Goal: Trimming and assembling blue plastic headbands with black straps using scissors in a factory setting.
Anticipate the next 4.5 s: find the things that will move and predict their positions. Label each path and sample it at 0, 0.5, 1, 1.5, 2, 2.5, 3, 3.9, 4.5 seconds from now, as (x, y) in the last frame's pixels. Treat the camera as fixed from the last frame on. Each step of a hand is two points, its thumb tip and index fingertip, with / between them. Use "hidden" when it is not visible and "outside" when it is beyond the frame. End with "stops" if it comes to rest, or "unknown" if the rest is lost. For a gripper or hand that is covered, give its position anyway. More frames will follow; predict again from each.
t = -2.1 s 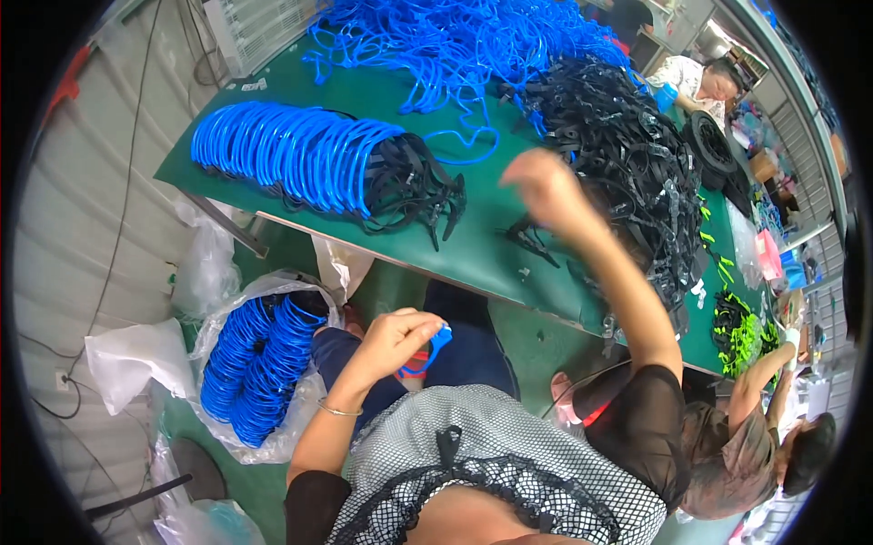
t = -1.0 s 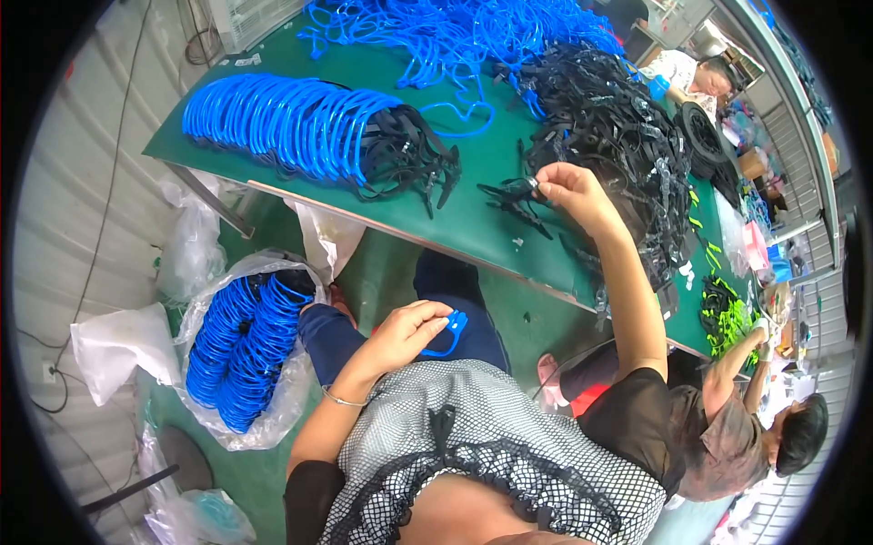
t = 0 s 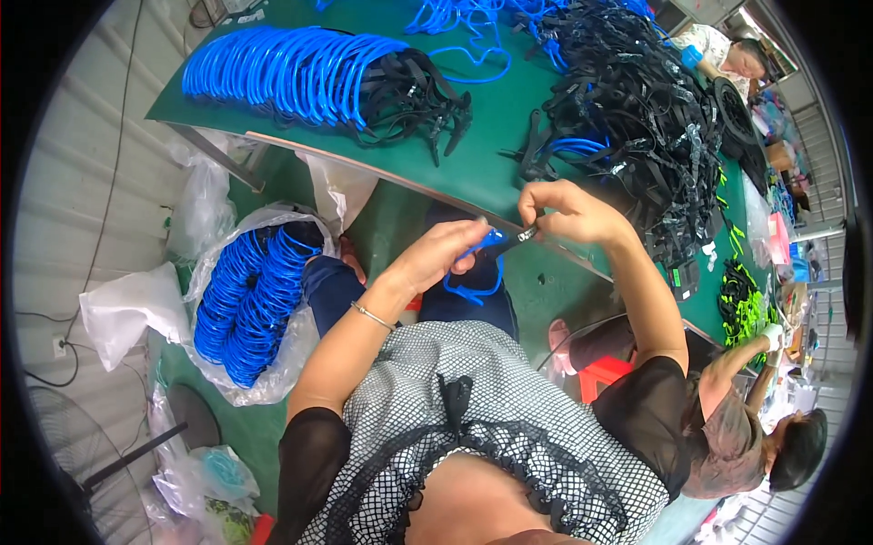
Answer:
blue plastic goggle frame: (477, 270) (462, 274) (461, 283) (469, 315) (356, 292) (266, 280) (359, 287) (417, 302) (412, 304)
black strap with buckles: (521, 234) (488, 247) (481, 250) (485, 260) (463, 167) (380, 222) (387, 242) (418, 230) (414, 261)
left hand: (480, 229)/(493, 235) (465, 254)/(473, 247) (474, 268)/(450, 277) (476, 309)/(458, 317) (304, 214)/(331, 232) (204, 224)/(216, 230) (311, 251)/(325, 249) (411, 279)/(417, 278) (416, 279)/(405, 293)
right hand: (543, 226)/(536, 221) (499, 249)/(498, 236) (479, 237)/(493, 231) (473, 217)/(499, 220) (536, 182)/(535, 164) (536, 219)/(537, 230) (435, 262)/(420, 261) (411, 245)/(407, 239) (408, 248)/(416, 261)

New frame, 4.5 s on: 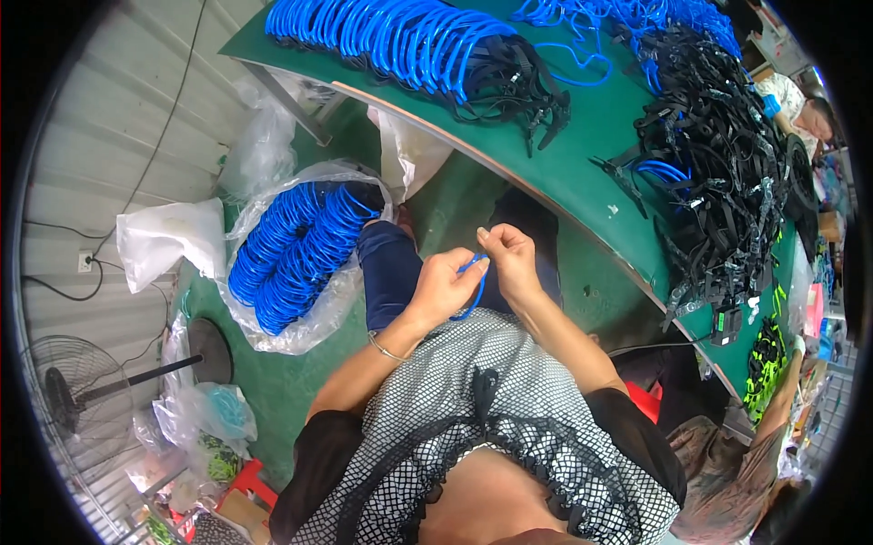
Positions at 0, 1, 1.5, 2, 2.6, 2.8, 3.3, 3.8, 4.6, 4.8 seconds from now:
blue plastic goggle frame: (473, 287) (381, 206) (365, 191) (453, 86) (424, 41) (426, 35) (432, 24) hidden hidden hidden
black strap with buckles: (484, 245) (413, 151) (472, 141) (613, 147) (551, 124) (533, 115) hidden hidden hidden hidden
blue plastic goggle frame: (573, 63) (573, 63) (573, 63) (573, 63) (573, 63) (573, 63) (564, 63) (593, 69) (504, 211) (498, 227)
left hand: (485, 264)/(469, 275) (366, 135)/(378, 150) (400, 102)/(402, 113) (511, 31)/(506, 32) (474, 49)/(500, 25) (451, 33)/(479, 15) (422, 17)/(454, 0) (462, 24)/outside (486, 166)/(500, 169) (487, 187)/(500, 191)
right hand: (482, 231)/(486, 246) (486, 218)/(492, 190) (469, 175)/(470, 155) (611, 148)/(618, 127) (554, 144)/(589, 105) (549, 145)/(581, 101) (580, 81)/(578, 53) (608, 90)/(619, 86) (652, 111)/(648, 110) (651, 117)/(648, 115)

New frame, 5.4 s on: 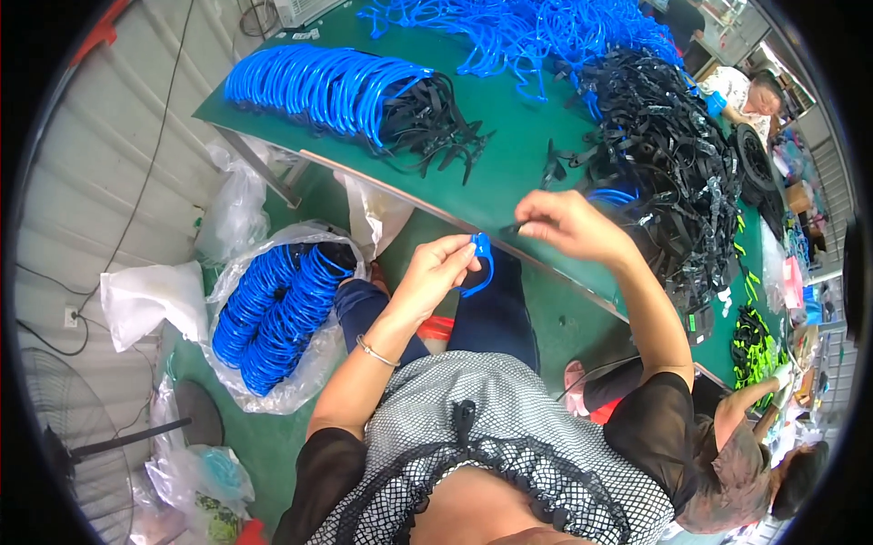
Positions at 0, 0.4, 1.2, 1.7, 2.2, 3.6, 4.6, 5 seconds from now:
blue plastic goggle frame: (479, 266) (478, 285) (429, 312) (364, 336) (315, 286) (400, 329) (413, 312) (464, 178)
black strap with buckles: (535, 204) (522, 211) (494, 241) (429, 237) (402, 255) (416, 312) (483, 278) (532, 174)
left hand: (474, 248)/(482, 243) (492, 280)/(485, 273) (421, 277)/(430, 281) (318, 280)/(341, 282) (259, 230)/(275, 230) (402, 316)/(407, 307) (434, 312)/(430, 297) (409, 73)/(412, 77)
right hand: (526, 231)/(527, 217) (497, 274)/(505, 261) (510, 245)/(512, 236) (491, 239)/(478, 213) (541, 297)/(518, 288) (433, 307)/(436, 307) (495, 297)/(494, 286) (542, 170)/(539, 160)

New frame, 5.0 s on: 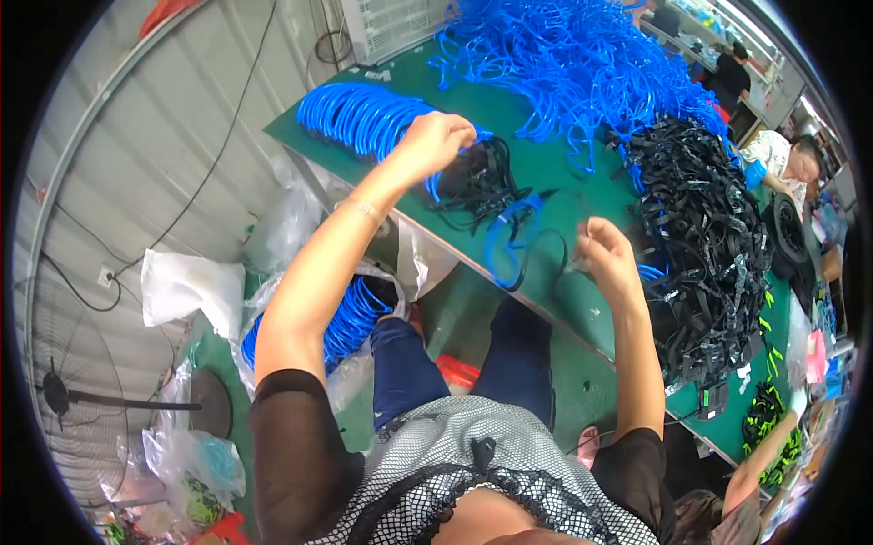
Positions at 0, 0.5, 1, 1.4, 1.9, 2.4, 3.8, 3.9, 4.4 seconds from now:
blue plastic goggle frame: (510, 241) (530, 240) (497, 164) (458, 136) (462, 138) (461, 153) hidden hidden hidden
black strap with buckles: (570, 245) (586, 249) (600, 231) (523, 197) (527, 204) (527, 204) hidden hidden hidden
blue plastic goggle frame: hidden (584, 148) (584, 148) (584, 148) (586, 153) (608, 167) (638, 227) (652, 241) (593, 292)
left hand: (471, 137)/(474, 140) (523, 243)/(502, 232) (494, 172)/(491, 162) (459, 148)/(462, 138) (465, 154)/(462, 129) (498, 228)/(503, 208) (546, 274)/(552, 256) (566, 262)/(572, 240) (524, 255)/(522, 232)
right hand: (581, 242)/(580, 231) (592, 236)/(591, 227) (601, 233)/(598, 225) (523, 209)/(529, 206) (581, 186)/(586, 173) (649, 177)/(645, 175) (675, 244)/(675, 238) (680, 263)/(680, 256) (638, 317)/(631, 309)

